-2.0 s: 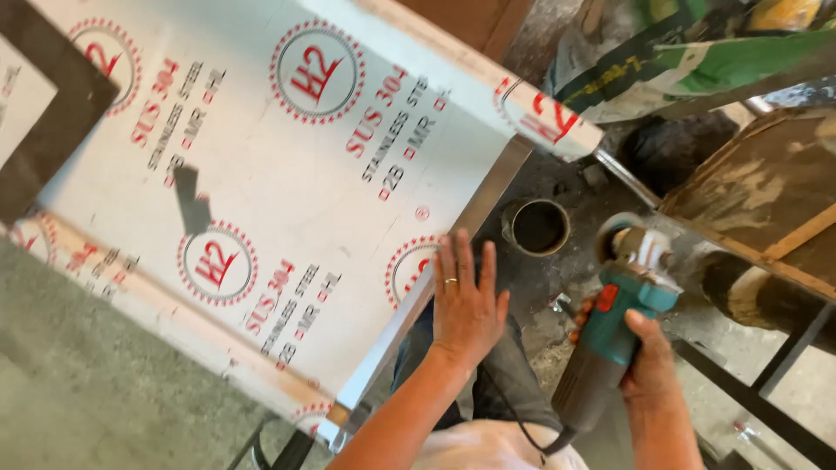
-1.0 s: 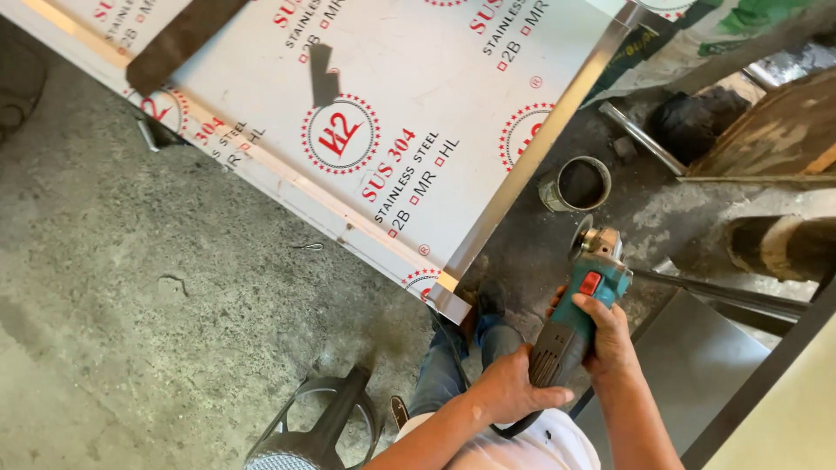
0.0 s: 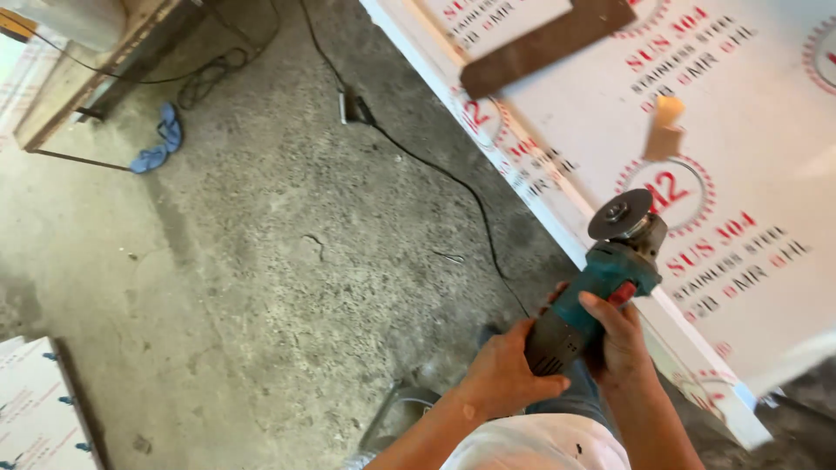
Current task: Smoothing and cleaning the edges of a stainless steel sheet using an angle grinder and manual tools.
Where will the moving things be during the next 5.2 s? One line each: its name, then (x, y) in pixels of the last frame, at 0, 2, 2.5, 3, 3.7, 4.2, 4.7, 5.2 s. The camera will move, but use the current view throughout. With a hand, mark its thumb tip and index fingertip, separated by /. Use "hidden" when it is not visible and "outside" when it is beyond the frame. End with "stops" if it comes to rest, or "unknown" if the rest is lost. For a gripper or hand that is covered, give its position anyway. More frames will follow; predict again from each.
small notched steel scrap: (665, 129) (651, 310) (704, 341) (717, 345) (715, 354) (714, 356) stops
left hand: (566, 380)/(542, 329) (504, 23)/(509, 14) (674, 319)/(653, 309) (680, 333)/(660, 328) (682, 341)/(663, 330) (678, 341)/(662, 331) (696, 320)/(687, 317) (778, 176)/(805, 128)
right hand: (585, 297)/(580, 275) (631, 319)/(619, 310) (655, 336)/(646, 323) (666, 334)/(656, 323) (655, 336)/(651, 324) (659, 339)/(654, 328) (663, 342)/(656, 330) (667, 347)/(655, 334)

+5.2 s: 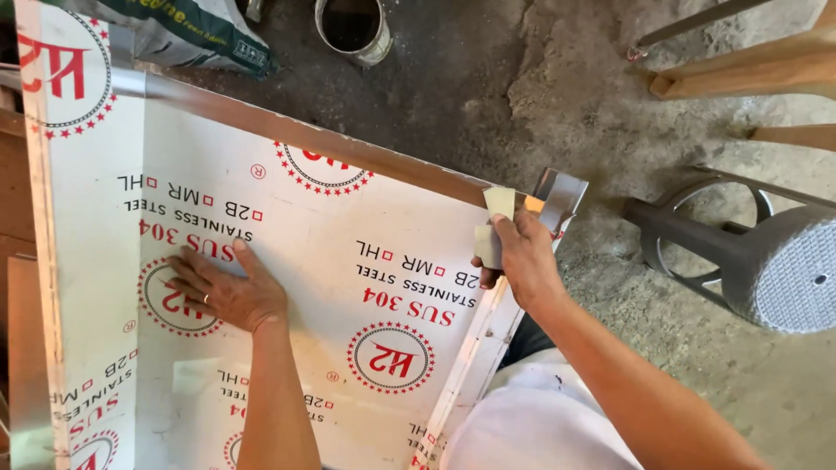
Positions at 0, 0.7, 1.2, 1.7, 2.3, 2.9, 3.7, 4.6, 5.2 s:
small notched steel scrap: (494, 225) (489, 222) (489, 220) (483, 218) (479, 227) (470, 215) (469, 228) (459, 226) (456, 211)
right hand: (498, 217)/(489, 225) (491, 210)/(485, 227) (491, 209)/(483, 224) (484, 209)/(483, 229) (482, 209)/(478, 228) (471, 210)/(469, 231) (469, 207)/(464, 222) (460, 213)/(453, 223) (456, 197)/(451, 213)

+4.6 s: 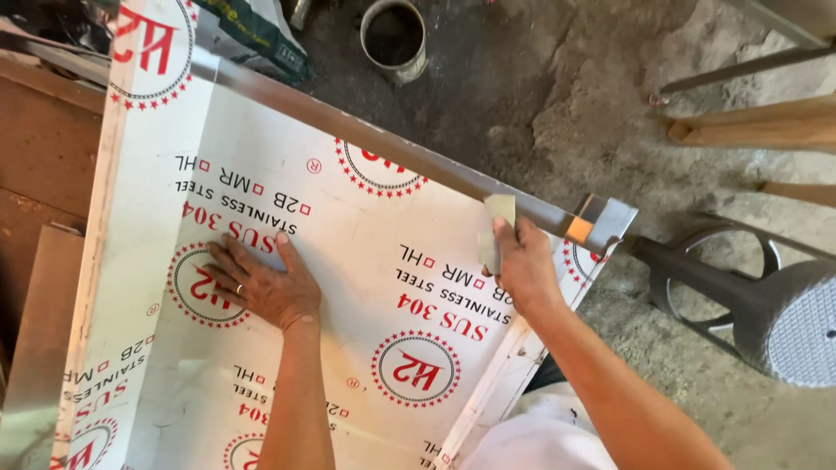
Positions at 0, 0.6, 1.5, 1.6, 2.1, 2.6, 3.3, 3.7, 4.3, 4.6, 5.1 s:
small notched steel scrap: (495, 231) (494, 216) (542, 233) (536, 240) (532, 238) (522, 226) (511, 224) (506, 226) (500, 215) (495, 224) (488, 224)
right hand: (497, 218)/(489, 227) (496, 202)/(488, 217) (550, 222)/(535, 234) (544, 222)/(532, 236) (536, 217)/(524, 229) (527, 210)/(515, 226) (519, 207)/(504, 222) (513, 209)/(501, 226) (507, 202)/(491, 217) (504, 203)/(488, 219) (497, 200)/(484, 212)

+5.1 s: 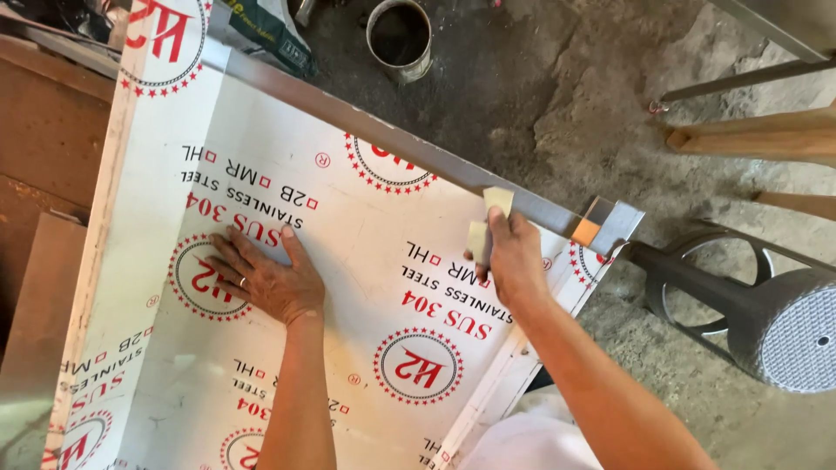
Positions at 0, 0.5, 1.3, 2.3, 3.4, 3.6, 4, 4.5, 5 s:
small notched steel scrap: (489, 223) (483, 220) (473, 197) (451, 186) (436, 158) (428, 173) (421, 175) (417, 166) (415, 163)
right hand: (498, 199)/(485, 211) (492, 196)/(479, 214) (477, 179)/(466, 199) (457, 168)/(447, 186) (438, 149)/(427, 168) (434, 156)/(424, 170) (429, 150)/(419, 166) (420, 141)/(409, 161) (419, 144)/(406, 162)

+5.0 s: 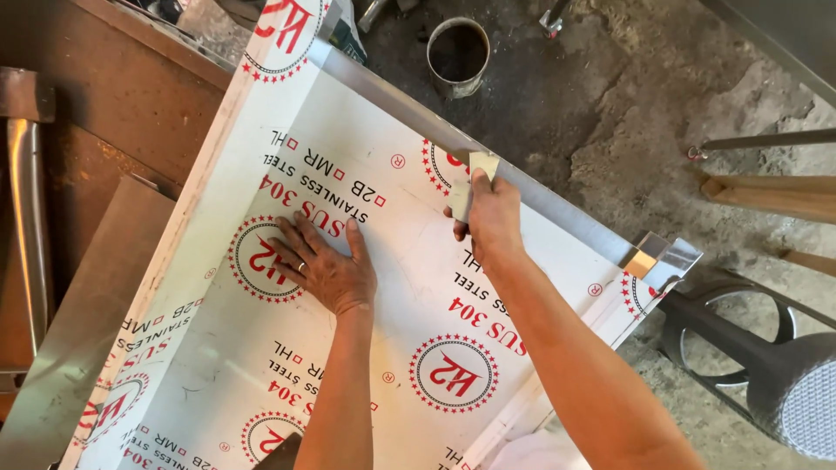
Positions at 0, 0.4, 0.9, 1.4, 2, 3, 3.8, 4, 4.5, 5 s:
small notched steel scrap: (472, 184) (475, 181) (470, 169) (484, 190) (499, 164) (489, 163) (490, 164) (492, 174) (489, 164) (485, 163)
left hand: (351, 223)/(293, 216) (350, 223)/(293, 217) (351, 223)/(293, 218) (433, 216)/(415, 217) (490, 159)/(478, 190) (479, 146)/(470, 177) (484, 152)/(479, 179) (483, 163)/(481, 191) (480, 160)/(474, 192) (475, 158)/(471, 192)
right hand: (479, 166)/(462, 182) (485, 167)/(467, 181) (477, 157)/(461, 174) (494, 174)/(477, 188) (500, 154)/(484, 170) (489, 146)/(473, 162) (495, 152)/(478, 169) (495, 160)/(478, 178) (493, 157)/(478, 173) (488, 153)/(472, 170)

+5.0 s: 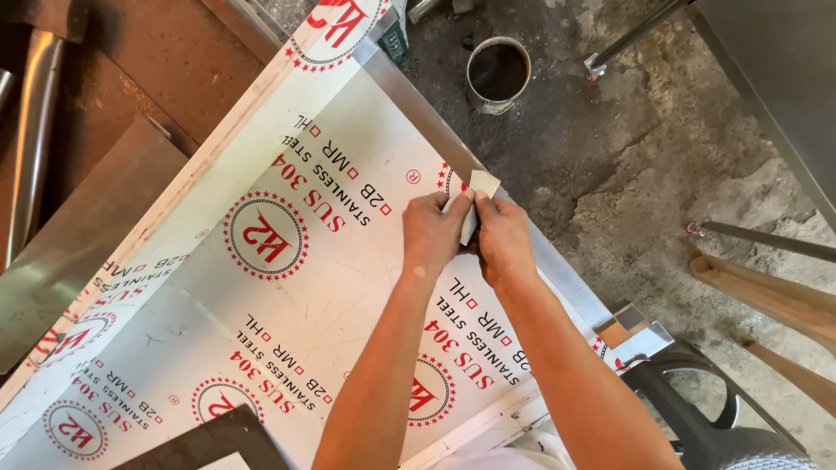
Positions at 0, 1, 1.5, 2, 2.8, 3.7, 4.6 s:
small notched steel scrap: (475, 202) (469, 198) (466, 193) (466, 185) (458, 180) (440, 179) (442, 186)
left hand: (467, 196)/(456, 225) (462, 186)/(453, 211) (459, 180)/(450, 209) (459, 176)/(451, 208) (450, 167)/(440, 197) (356, 246)/(302, 233) (355, 244)/(301, 229)
right hand: (480, 193)/(462, 205) (476, 185)/(458, 196) (472, 181)/(456, 192) (473, 175)/(455, 188) (463, 168)/(448, 174) (456, 163)/(436, 174) (458, 172)/(443, 188)

